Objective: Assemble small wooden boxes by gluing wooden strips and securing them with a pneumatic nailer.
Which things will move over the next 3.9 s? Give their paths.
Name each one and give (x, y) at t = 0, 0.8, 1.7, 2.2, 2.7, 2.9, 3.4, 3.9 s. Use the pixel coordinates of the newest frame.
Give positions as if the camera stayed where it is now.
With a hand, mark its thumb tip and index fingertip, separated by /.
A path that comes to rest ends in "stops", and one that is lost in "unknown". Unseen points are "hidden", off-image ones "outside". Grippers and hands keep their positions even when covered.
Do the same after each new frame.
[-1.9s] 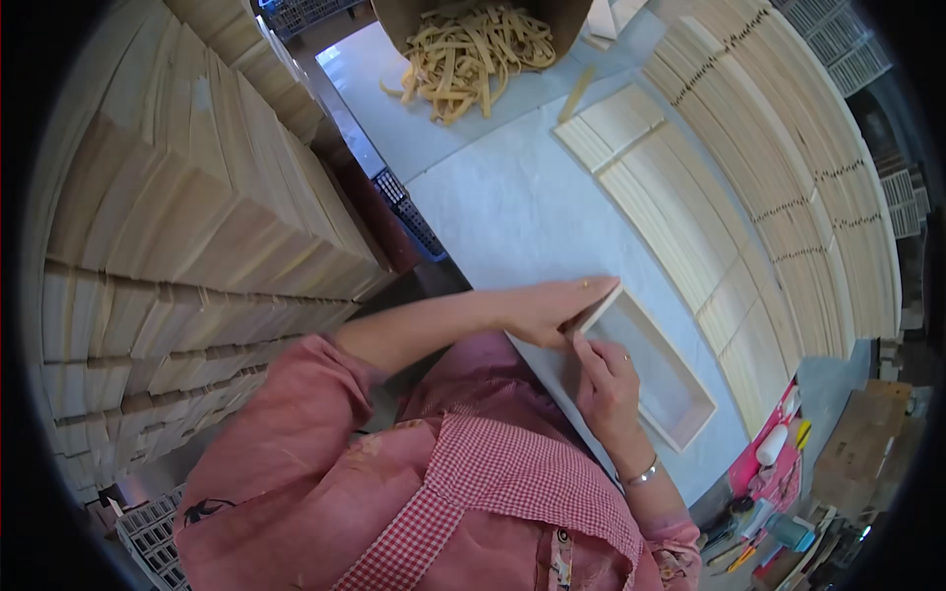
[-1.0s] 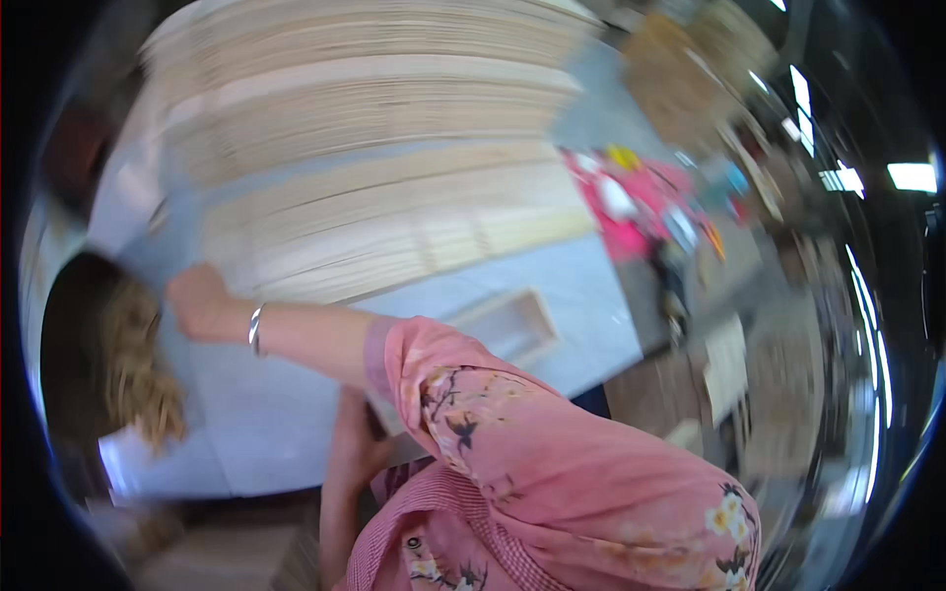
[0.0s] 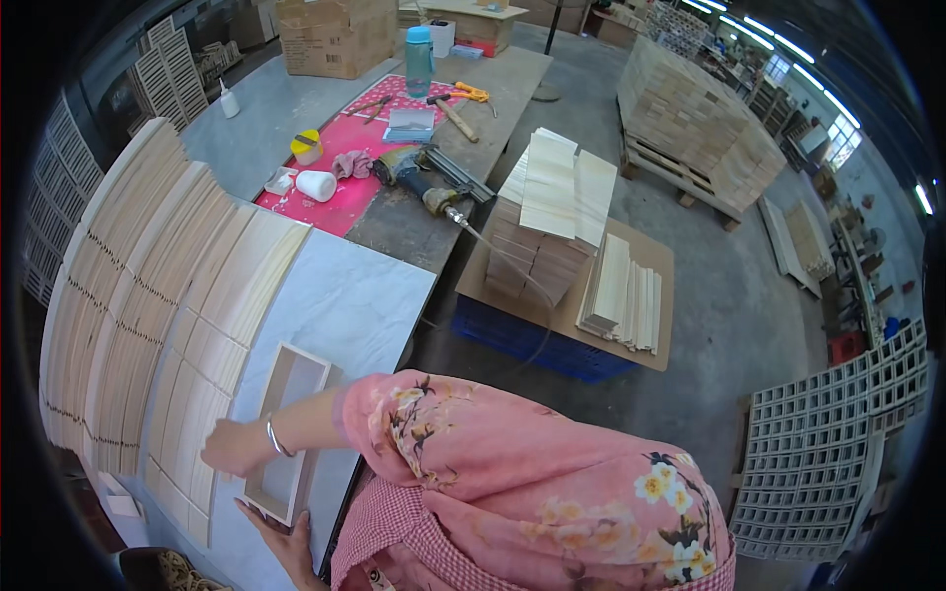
rectangular wooden box frame: (290, 428) (296, 433) (293, 426) (295, 430) (293, 424) (294, 408) (288, 418) (286, 427)
tan rubber band: hidden hidden (285, 475) (275, 407) (289, 423) (295, 430) (309, 446) (316, 438)
left hand: (301, 524)/(239, 497) (302, 524)/(243, 505) (314, 504)/(252, 484) (315, 515)/(253, 491) (312, 509)/(251, 488) (307, 515)/(258, 498) (277, 505)/(279, 500) (280, 513)/(274, 508)
right hand: (226, 457)/(219, 449) (258, 515)/(252, 507) (329, 528)/(323, 518) (356, 333)/(321, 324) (342, 339)/(302, 331) (340, 338)/(300, 327) (340, 338)/(304, 326) (336, 346)/(314, 334)

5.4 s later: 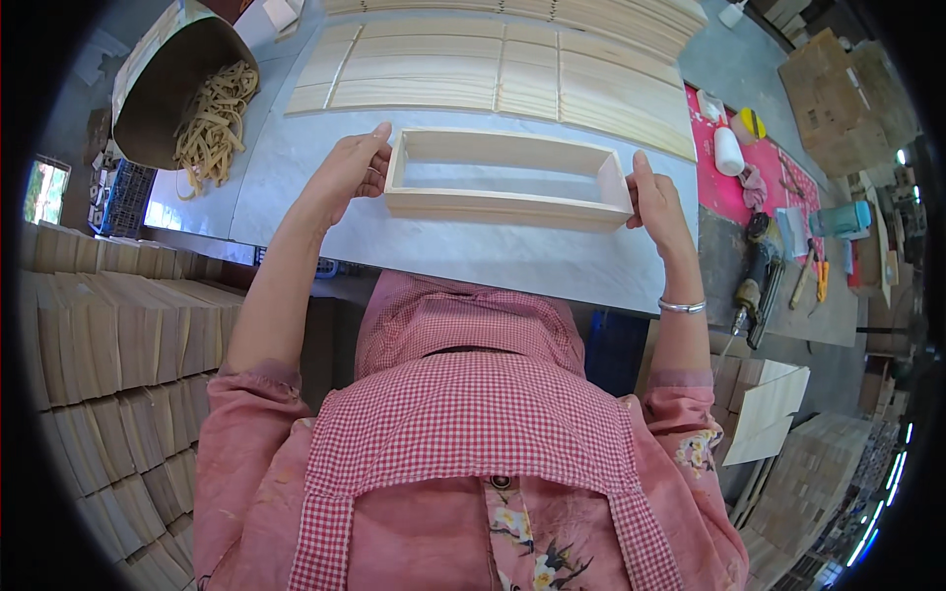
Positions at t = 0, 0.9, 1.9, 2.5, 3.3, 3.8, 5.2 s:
rectangular wooden box frame: (507, 177) (510, 155) (509, 158) (486, 214) (511, 181) (485, 166) (495, 171)
white glue bottle with red nozzle: (727, 149) (727, 149) (727, 149) (727, 149) (734, 135) (527, 185) (527, 141)
left hand: (383, 124)/(390, 161) (388, 145)/(398, 141) (383, 145)/(388, 141) (369, 231)/(368, 207) (508, 222)/(517, 203) (524, 265)/(529, 231) (522, 268)/(515, 252)
right hand: (637, 151)/(617, 193) (640, 158)/(610, 171) (633, 163)/(601, 179) (642, 189)/(638, 176) (749, 142)/(748, 140) (538, 191)/(557, 147) (526, 161)/(550, 110)

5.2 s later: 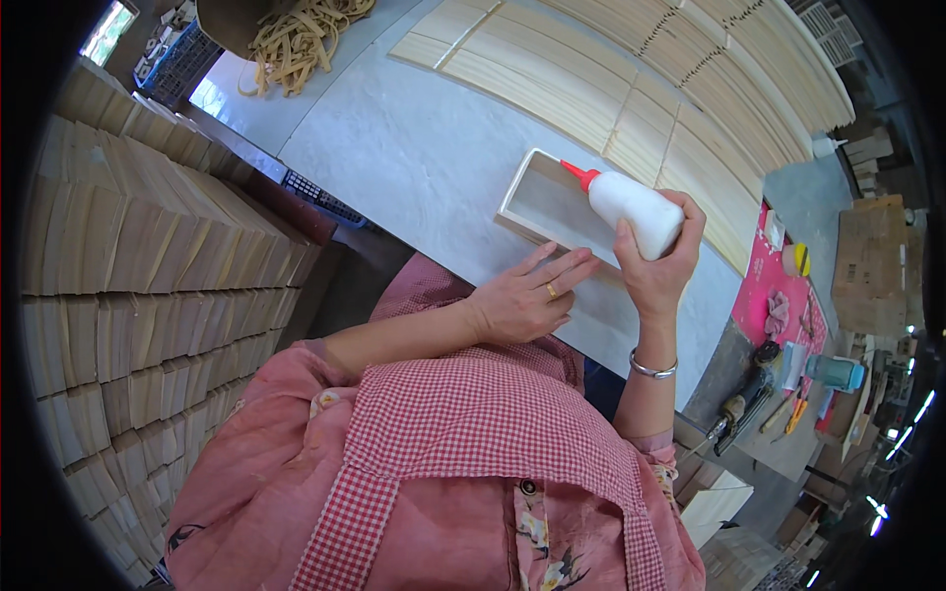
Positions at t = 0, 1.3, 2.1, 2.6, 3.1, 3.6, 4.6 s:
rectangular wooden box frame: (579, 214) (624, 243) (611, 236) (597, 228) (608, 238) (620, 244) (662, 273)
white glue bottle with red nozzle: (633, 211) (731, 315) (660, 329) (586, 280) (652, 328) (699, 369) (775, 274)
left hand: (563, 314)/(565, 297) (557, 312)/(560, 295) (565, 314)/(574, 292) (560, 319)/(575, 294) (565, 313)/(574, 289) (557, 314)/(569, 287) (535, 296)/(548, 272)
right hand: (622, 227)/(667, 194) (719, 320)/(758, 314) (649, 343)/(698, 322) (572, 297)/(623, 264) (636, 339)/(685, 319) (686, 375)/(726, 368) (761, 270)/(772, 286)

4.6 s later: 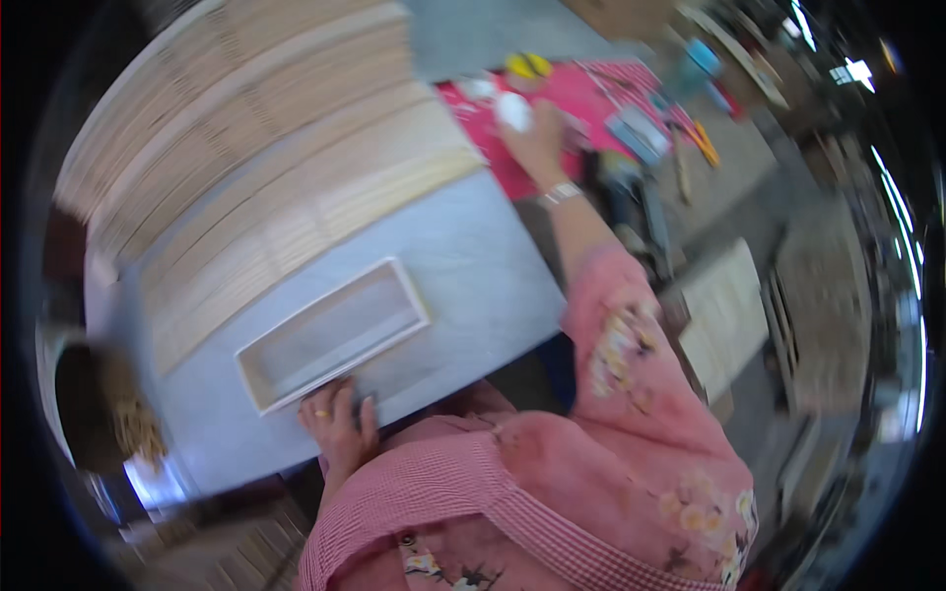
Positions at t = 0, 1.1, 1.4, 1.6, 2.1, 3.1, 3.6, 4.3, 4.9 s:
rectangular wooden box frame: (334, 335) (334, 335) (334, 335) (334, 335) (334, 335) (304, 406) (317, 401) (338, 382) hidden
thin rectangular wooden panel: hidden (727, 299) (434, 310) (320, 376) (304, 325) (311, 343) (325, 333) stops
left hand: (368, 403)/(352, 383) (366, 399)/(354, 379) (314, 388)/(314, 353) (260, 414)/(267, 384) (258, 425)/(244, 411) (272, 412)/(265, 405) (270, 415)/(262, 410) (263, 417)/(257, 410) (392, 356)/(365, 329)
right hand: (503, 124)/(528, 118) (704, 299)/(725, 316) (506, 370)/(493, 304) (419, 392)/(372, 346) (402, 315)/(336, 269) (414, 316)/(358, 278) (418, 297)/(404, 270) (447, 314)/(446, 313) (402, 275)/(403, 264)

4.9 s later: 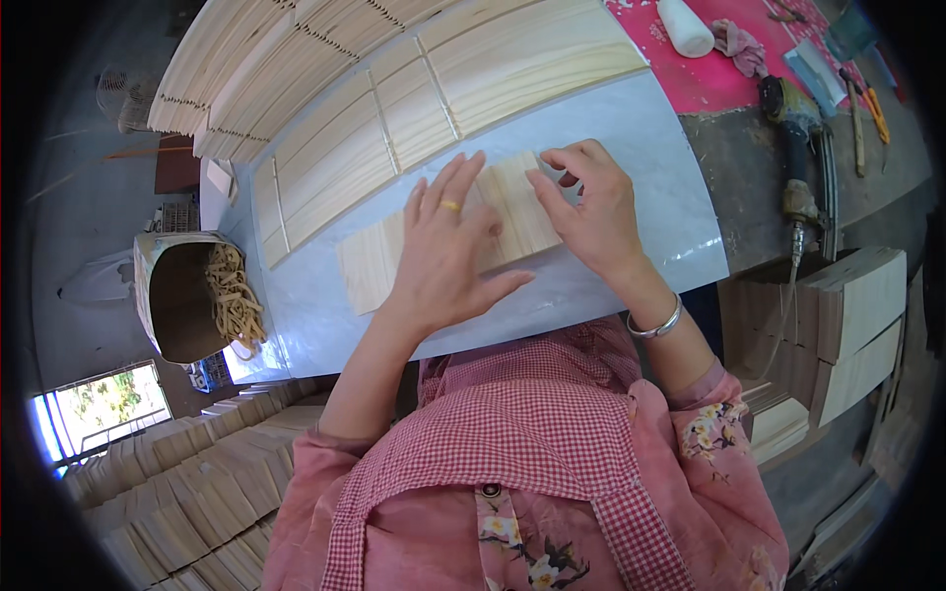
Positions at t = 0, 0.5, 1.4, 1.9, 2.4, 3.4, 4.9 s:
yellow and black pneumatic nail gun: (800, 152) (800, 152) (799, 128) (801, 123) (646, 232) (607, 176) (550, 99)
left hand: (517, 271)/(490, 237) (526, 260)/(499, 232) (529, 219)/(500, 203) (531, 213)/(516, 187) (536, 211)/(519, 175) (537, 212)/(522, 181) (545, 219)/(527, 176)
right hand: (543, 181)/(545, 168) (537, 181)/(541, 173) (791, 148)/(816, 139) (798, 153)/(807, 154) (649, 266)/(667, 250) (611, 220)/(637, 234) (562, 136)/(602, 140)

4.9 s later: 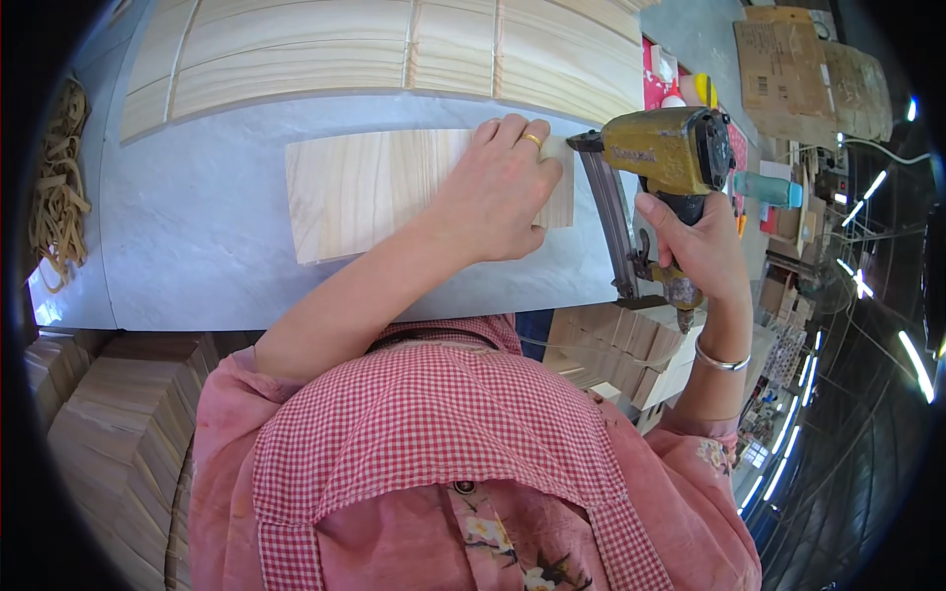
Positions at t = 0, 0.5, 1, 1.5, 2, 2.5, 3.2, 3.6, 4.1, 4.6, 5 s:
thin rectangular wooden panel: (424, 189) (419, 196) (482, 222) (479, 219) (472, 210) (464, 211) (413, 229) (413, 225) (330, 223) stops
yellow and black pneumatic nail gun: (655, 170) (657, 179) (641, 263) (629, 266) (627, 270) (630, 256) (541, 285) (538, 291) (516, 253) (504, 223) (533, 147)
left hand: (534, 217)/(540, 173) (494, 223)/(502, 163) (414, 220)/(417, 178) (428, 214)/(426, 182) (431, 216)/(425, 187) (427, 218)/(423, 183) (392, 239)/(381, 194) (397, 234)/(387, 187) (345, 247)/(336, 174) (307, 265)/(285, 211) (309, 264)/(288, 215)
right hand: (641, 197)/(651, 210) (637, 205)/(644, 220) (623, 295)/(630, 291) (605, 298)/(613, 296) (604, 298)/(611, 303) (606, 297)/(617, 281) (511, 339)/(535, 296) (499, 343)/(525, 307) (483, 302)/(512, 284) (479, 278)/(512, 265) (508, 216)/(535, 174)

